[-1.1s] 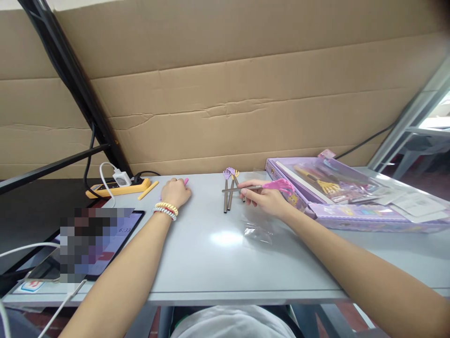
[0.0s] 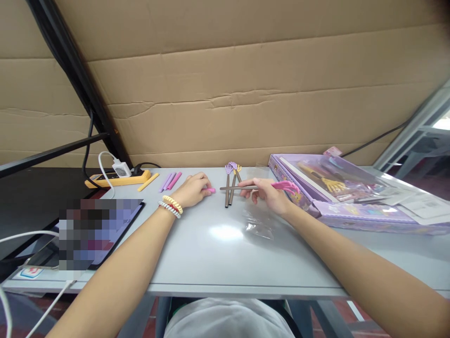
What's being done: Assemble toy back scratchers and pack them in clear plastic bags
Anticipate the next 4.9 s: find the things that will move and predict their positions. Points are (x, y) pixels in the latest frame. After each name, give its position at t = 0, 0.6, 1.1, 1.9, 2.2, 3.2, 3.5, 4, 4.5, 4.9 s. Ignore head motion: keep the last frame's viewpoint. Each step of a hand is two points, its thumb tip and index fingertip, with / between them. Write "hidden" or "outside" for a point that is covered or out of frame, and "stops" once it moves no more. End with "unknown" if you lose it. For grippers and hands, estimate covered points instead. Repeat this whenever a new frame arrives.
pink claw back scratcher with metal rod: (260, 188) (258, 187) (261, 182) (249, 174) (238, 176) (234, 186) (235, 185) (235, 189) (234, 184) (235, 183)
pink handle sleeve: (209, 191) (211, 190) (213, 186) (207, 182) (198, 180) hidden hidden (190, 190) (193, 181) (194, 180)
left hand: (212, 190)/(211, 191) (216, 191)/(215, 191) (220, 186)/(223, 187) (215, 182)/(213, 188) (206, 183)/(199, 187) (198, 191)/(195, 197) (201, 191)/(198, 197) (206, 192)/(201, 196) (195, 182)/(189, 184) (190, 181)/(186, 186)
right hand: (252, 179)/(238, 187) (253, 177)/(238, 186) (262, 174)/(243, 180) (280, 156)/(264, 168) (257, 168)/(257, 175) (250, 185)/(248, 189) (250, 186)/(250, 188) (248, 190)/(251, 195) (247, 187)/(248, 190) (250, 186)/(248, 188)

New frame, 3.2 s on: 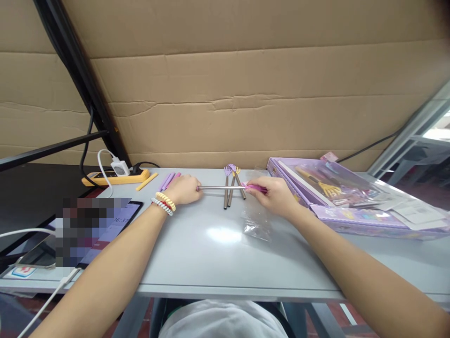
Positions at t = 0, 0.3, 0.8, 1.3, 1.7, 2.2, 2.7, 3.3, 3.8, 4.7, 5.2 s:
pink handle sleeve: hidden hidden (189, 191) (192, 181) (193, 180) (197, 182) (203, 185) (197, 184) (198, 183) (205, 188) (208, 188)
left hand: (197, 192)/(194, 198) (200, 192)/(197, 198) (204, 193)/(200, 197) (194, 182)/(188, 185) (189, 182)/(185, 187) (192, 184)/(190, 189) (198, 187)/(197, 192) (191, 186)/(191, 191) (191, 186)/(191, 190) (199, 190)/(197, 194) (200, 190)/(198, 195)
right hand: (249, 188)/(247, 191) (249, 188)/(249, 190) (247, 192)/(250, 197) (246, 189)/(247, 192) (249, 188)/(247, 190) (249, 187)/(249, 190) (247, 188)/(248, 190) (244, 197)/(234, 198) (241, 202)/(234, 196) (246, 194)/(239, 198) (247, 194)/(241, 199)

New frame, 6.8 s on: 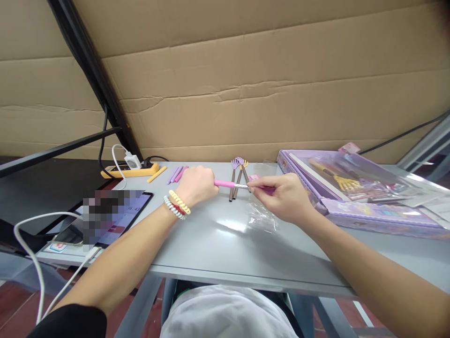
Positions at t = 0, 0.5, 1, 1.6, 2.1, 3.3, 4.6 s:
pink claw back scratcher with metal rod: (242, 186) (239, 186) (238, 188) (237, 194) (235, 187) (237, 191) (236, 196)
pink handle sleeve: (218, 183) (216, 182) (218, 183) (210, 189) (210, 182) (221, 185) (212, 190)
left hand: (209, 186)/(207, 189) (209, 184)/(207, 187) (215, 185)/(211, 188) (237, 197)/(230, 197) (234, 190)/(225, 192) (216, 184)/(211, 185) (229, 196)/(223, 198)
right hand: (254, 187)/(247, 191) (250, 188)/(244, 192) (247, 192)/(243, 193) (242, 197)/(238, 198) (243, 190)/(242, 192) (240, 195)/(253, 211) (240, 200)/(255, 211)

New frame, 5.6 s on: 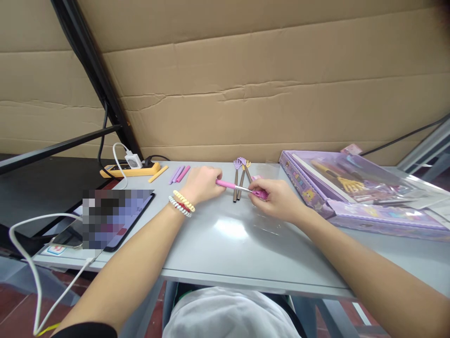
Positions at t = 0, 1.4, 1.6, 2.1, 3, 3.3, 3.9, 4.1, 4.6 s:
pink claw back scratcher with metal rod: (242, 189) (229, 175) (229, 177) (231, 178) (229, 172) (227, 167) (230, 172) stops
clear plastic bag: (266, 212) (266, 212) (266, 212) (268, 209) (268, 193) (268, 203) (266, 201) stops
right hand: (255, 196)/(252, 196) (250, 218)/(263, 208) (255, 229)/(268, 221) (259, 234)/(267, 229) (267, 173)/(275, 168) (257, 183)/(258, 182) (254, 187)/(271, 191) (252, 192)/(269, 191) (251, 197)/(265, 195)

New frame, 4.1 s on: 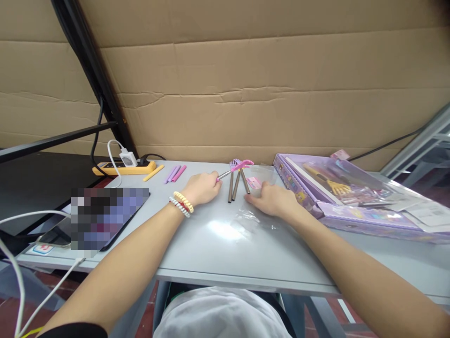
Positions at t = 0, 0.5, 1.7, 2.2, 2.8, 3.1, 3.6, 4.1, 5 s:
pink claw back scratcher with metal rod: (226, 174) (227, 175) (226, 167) (258, 178) (269, 172) (273, 171) (260, 175) (266, 173) (263, 181)
pink handle sleeve: (216, 179) (217, 180) (216, 176) (238, 201) (250, 190) (283, 205) hidden hidden (280, 211)
clear plastic bag: (259, 201) (258, 202) (251, 199) (236, 195) (211, 180) (213, 174) (221, 171) (229, 182) (248, 186)
left hand: (220, 181)/(215, 184) (221, 182)/(216, 185) (222, 176)/(218, 180) (237, 182)/(239, 191) (216, 185)/(221, 183) (215, 179)/(215, 180) (219, 179)/(217, 181) (228, 186)/(225, 192) (241, 195)/(237, 185)
right hand: (247, 194)/(263, 193) (246, 198)/(259, 196) (249, 199)/(241, 191) (250, 191)/(243, 178) (262, 180)/(264, 172) (261, 175)/(263, 174) (251, 189)/(249, 180) (253, 187)/(251, 170) (254, 175)/(261, 186)

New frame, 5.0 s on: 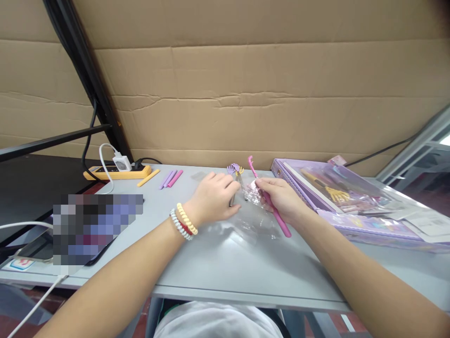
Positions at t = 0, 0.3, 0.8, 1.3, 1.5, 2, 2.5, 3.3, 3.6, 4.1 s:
pink claw back scratcher with metal rod: (262, 188) (258, 190) (260, 188) (259, 185) (257, 186) (252, 189) (251, 190) (241, 191) (241, 192) (216, 173)
pink handle sleeve: (279, 220) (279, 221) (277, 222) (278, 220) (278, 220) hidden hidden hidden hidden (236, 186)
clear plastic bag: (246, 192) (241, 193) (235, 184) (218, 173) (209, 173) (210, 166) (217, 172) (222, 176) (219, 176) (197, 161)
left hand: (239, 202)/(235, 192) (232, 188)/(234, 193) (224, 189)/(222, 186) (227, 176)/(222, 183) (221, 168)/(215, 179) (219, 165)/(219, 172) (231, 177)/(234, 184) (240, 185)/(239, 192) (234, 175)/(231, 181) (221, 167)/(217, 173)
right hand: (252, 181)/(260, 193) (248, 189)/(253, 199) (245, 188)/(253, 198) (250, 188)/(257, 184) (249, 189)/(254, 185) (247, 189)/(251, 200) (245, 192)/(250, 199) (239, 195)/(245, 177) (239, 199)/(244, 178) (243, 196)/(248, 197)

